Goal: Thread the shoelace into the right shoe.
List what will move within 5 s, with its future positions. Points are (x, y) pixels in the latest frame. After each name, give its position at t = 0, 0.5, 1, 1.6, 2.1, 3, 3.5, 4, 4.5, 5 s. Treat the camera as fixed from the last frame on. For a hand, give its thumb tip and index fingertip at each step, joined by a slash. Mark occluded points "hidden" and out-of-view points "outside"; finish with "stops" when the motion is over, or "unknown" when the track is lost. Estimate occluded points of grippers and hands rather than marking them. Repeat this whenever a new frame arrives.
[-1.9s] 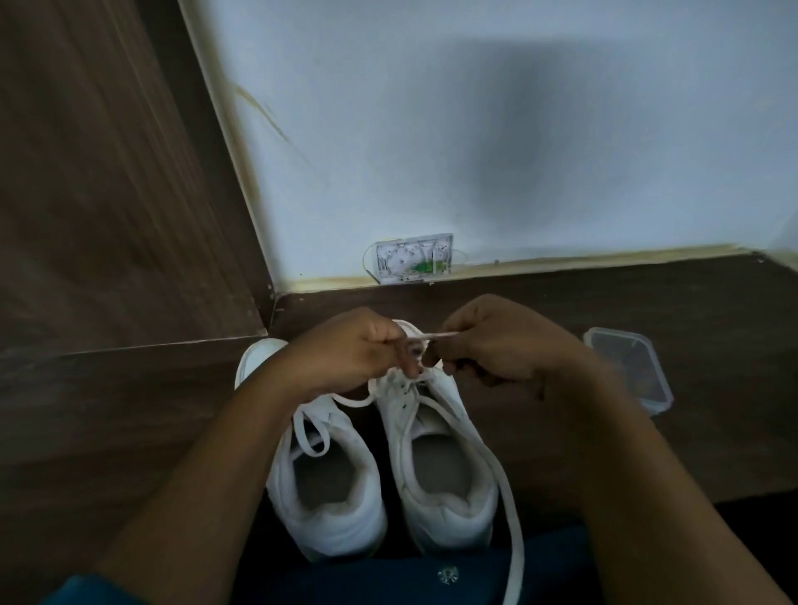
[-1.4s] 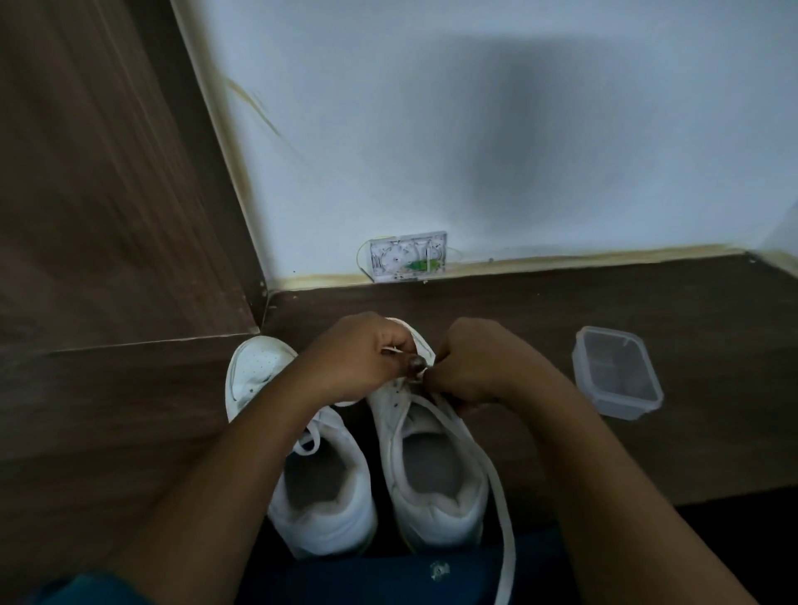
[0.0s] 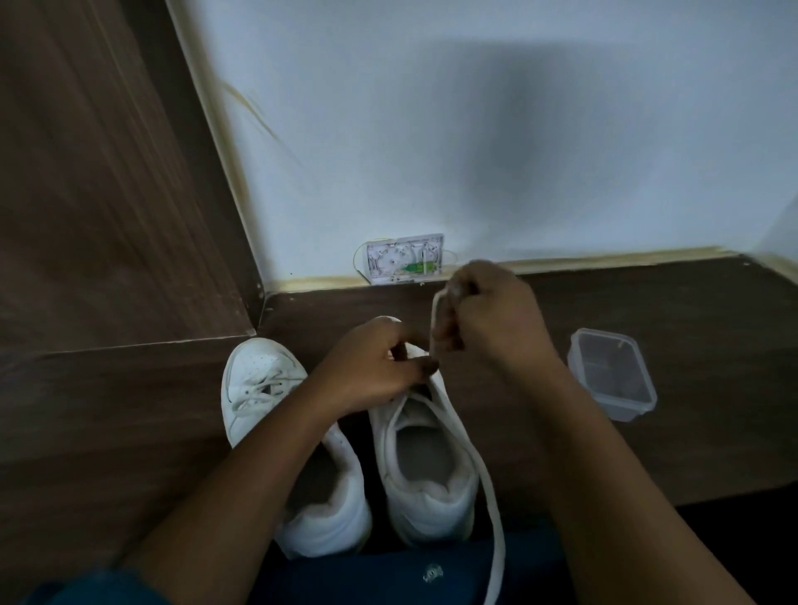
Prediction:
white shoelace: (430, 362) (411, 339) (428, 366) (416, 375) (404, 381) (394, 379) (396, 376) (402, 385) (396, 353) (386, 365)
white sneaker, partly laced: (421, 437) (417, 436) (416, 437) (416, 437) (419, 437) (418, 435) (419, 436) (430, 435) (397, 411) (400, 414)
left hand: (443, 359)/(440, 357) (320, 181)/(343, 189) (295, 235)/(301, 269) (391, 392)/(407, 370) (381, 387)/(390, 381) (374, 392)/(383, 389) (392, 390)/(394, 389) (415, 430)/(413, 390) (394, 355)/(396, 353) (356, 250)/(341, 303)
right hand: (452, 298)/(439, 307) (409, 366)/(411, 365) (424, 296)/(414, 314) (420, 345)/(439, 327) (410, 392)/(423, 378) (398, 407)/(404, 393) (395, 398)/(403, 393) (405, 409)/(412, 401) (512, 339)/(484, 351) (428, 407)/(437, 405)

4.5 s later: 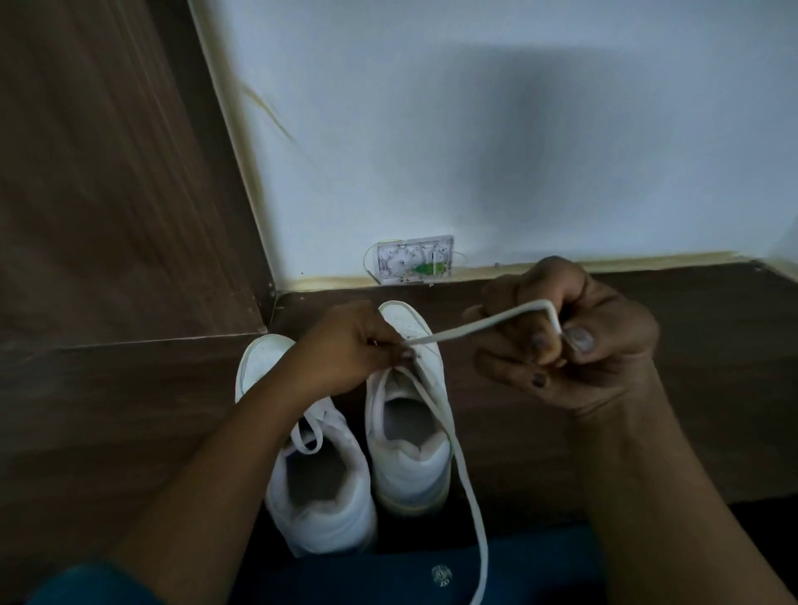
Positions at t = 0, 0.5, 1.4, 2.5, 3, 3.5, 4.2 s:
white shoelace: (419, 349) (400, 363) (402, 337) (389, 360) (392, 385) (420, 368) (419, 373)
left hand: (406, 354)/(408, 352) (372, 249)/(359, 301) (433, 356)/(427, 301) (387, 317)/(390, 324) (405, 356)/(414, 354) (416, 363)/(422, 358) (416, 372)/(435, 368)
right hand: (533, 337)/(506, 348) (440, 406)/(448, 404) (416, 340)/(412, 348) (421, 342)/(432, 341) (415, 353)/(423, 347) (435, 362)/(439, 364) (443, 356)/(434, 355)

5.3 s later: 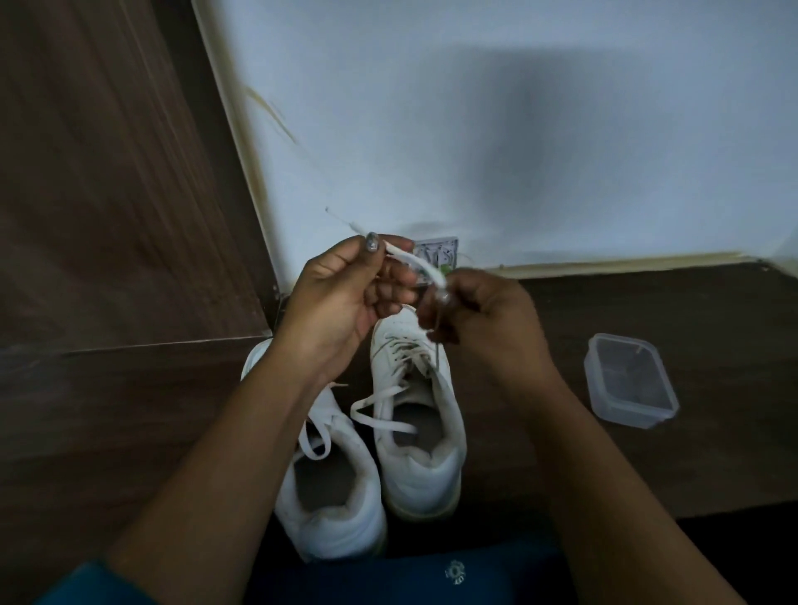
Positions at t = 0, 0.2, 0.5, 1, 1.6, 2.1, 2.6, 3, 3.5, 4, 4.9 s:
white shoelace: (418, 354) (429, 360) (420, 360) (409, 335) (415, 332) (414, 335) (411, 333) (412, 368) (426, 398) (406, 376) (403, 363)
left hand: (388, 246)/(413, 254) (418, 387)/(401, 360) (399, 377)/(390, 371) (393, 255)/(425, 277) (412, 290)/(430, 274) (416, 288)/(437, 269) (415, 289)/(430, 269) (414, 318)/(382, 339) (424, 366)/(433, 353) (423, 340)/(425, 347) (414, 321)/(414, 320)
right hand: (436, 297)/(423, 313) (486, 249)/(473, 247) (465, 254)/(446, 273) (446, 262)/(443, 255) (439, 288)/(430, 281) (434, 288)/(439, 286) (439, 293)/(436, 285) (433, 339)/(451, 361) (427, 368)/(435, 366) (426, 362)/(415, 354) (422, 366)/(422, 361)

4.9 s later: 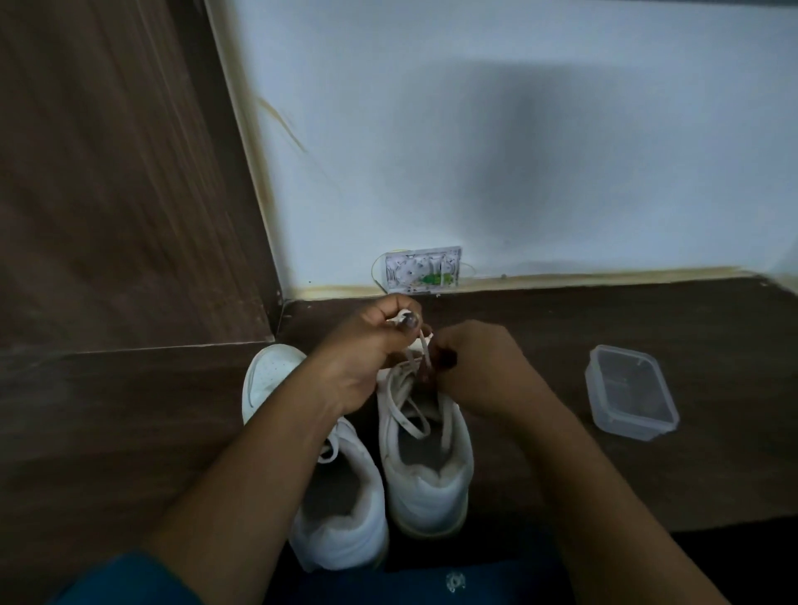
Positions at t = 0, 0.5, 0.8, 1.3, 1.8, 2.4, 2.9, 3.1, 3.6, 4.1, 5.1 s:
white shoelace: (409, 372) (413, 359) (418, 371) (409, 373) (404, 366) (407, 367) (428, 365) (432, 374) (431, 373) (432, 373) (423, 349)
left hand: (421, 330)/(421, 330) (421, 351)/(431, 334) (419, 361)/(439, 337) (414, 349)/(420, 343) (411, 348)/(423, 338) (410, 390)/(429, 353) (422, 387)/(421, 367) (424, 395)/(425, 387) (423, 390)/(427, 379) (429, 389)/(436, 375) (404, 308)/(411, 319)
right hand: (428, 375)/(427, 370) (451, 275)/(450, 288) (425, 379)/(436, 370) (420, 364)/(421, 353) (419, 367)/(404, 365) (409, 391)/(408, 364) (465, 351)/(457, 350) (448, 378)/(443, 375) (447, 375)/(447, 379) (443, 382)/(439, 375) (450, 309)/(458, 315)

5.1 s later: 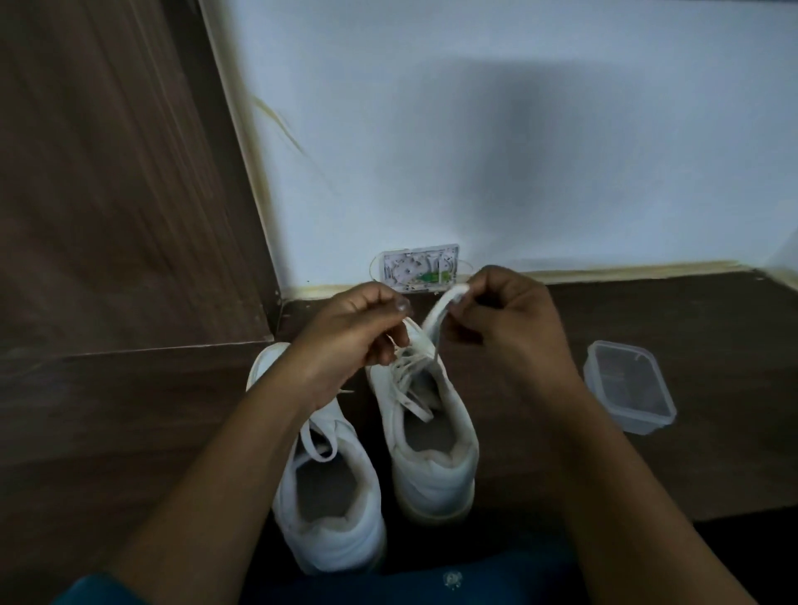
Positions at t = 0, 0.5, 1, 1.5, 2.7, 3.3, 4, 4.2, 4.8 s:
white shoelace: (421, 347) (437, 368) (409, 329) (431, 327) (410, 327) (423, 305) (421, 276) (420, 277) (416, 287)
left hand: (402, 306)/(409, 317) (417, 393)/(423, 377) (410, 268)/(442, 288) (434, 333)/(433, 294) (381, 256)/(394, 261) (423, 164)/(443, 158) (433, 150)/(441, 137) (431, 157)/(439, 143) (434, 183)/(439, 175)
right hand: (447, 306)/(455, 312) (472, 274)/(452, 287) (419, 320)/(407, 323) (427, 291)/(438, 309) (439, 260)/(446, 242) (450, 184)/(450, 150) (420, 151)/(421, 118) (417, 161)/(418, 124) (420, 180)/(416, 170)

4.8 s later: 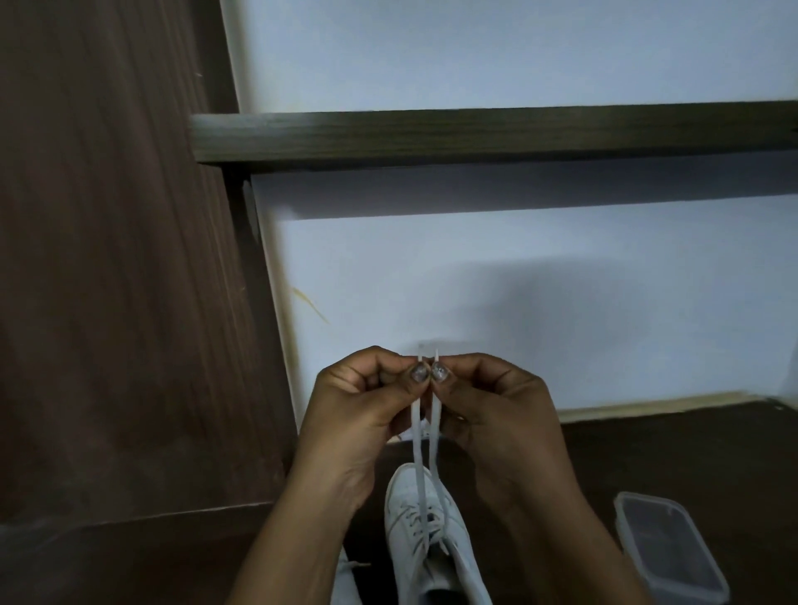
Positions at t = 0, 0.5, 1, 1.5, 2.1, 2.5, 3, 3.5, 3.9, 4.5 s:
white shoelace: (425, 474) (439, 547) (433, 542) (429, 534) (431, 537) (443, 546) (439, 535) (436, 537) stops
white sneaker, partly laced: (431, 559) (431, 559) (431, 559) (431, 559) (431, 559) outside outside stops
left hand: (433, 384)/(436, 382) (441, 489)/(432, 487) (431, 478)/(426, 485) (423, 462)/(412, 483) (424, 537)/(413, 525) (430, 536)/(428, 535) (423, 535)/(413, 546) (414, 472)/(404, 500) (405, 507)/(408, 516) (407, 514)/(400, 531)
right hand: (423, 376)/(419, 376) (443, 482)/(440, 491) (433, 508)/(432, 515) (428, 469)/(435, 509) (473, 504)/(472, 475) (442, 551)/(446, 525) (453, 530)/(451, 534) (451, 489)/(449, 497) (444, 507)/(443, 507) (453, 513)/(442, 515)

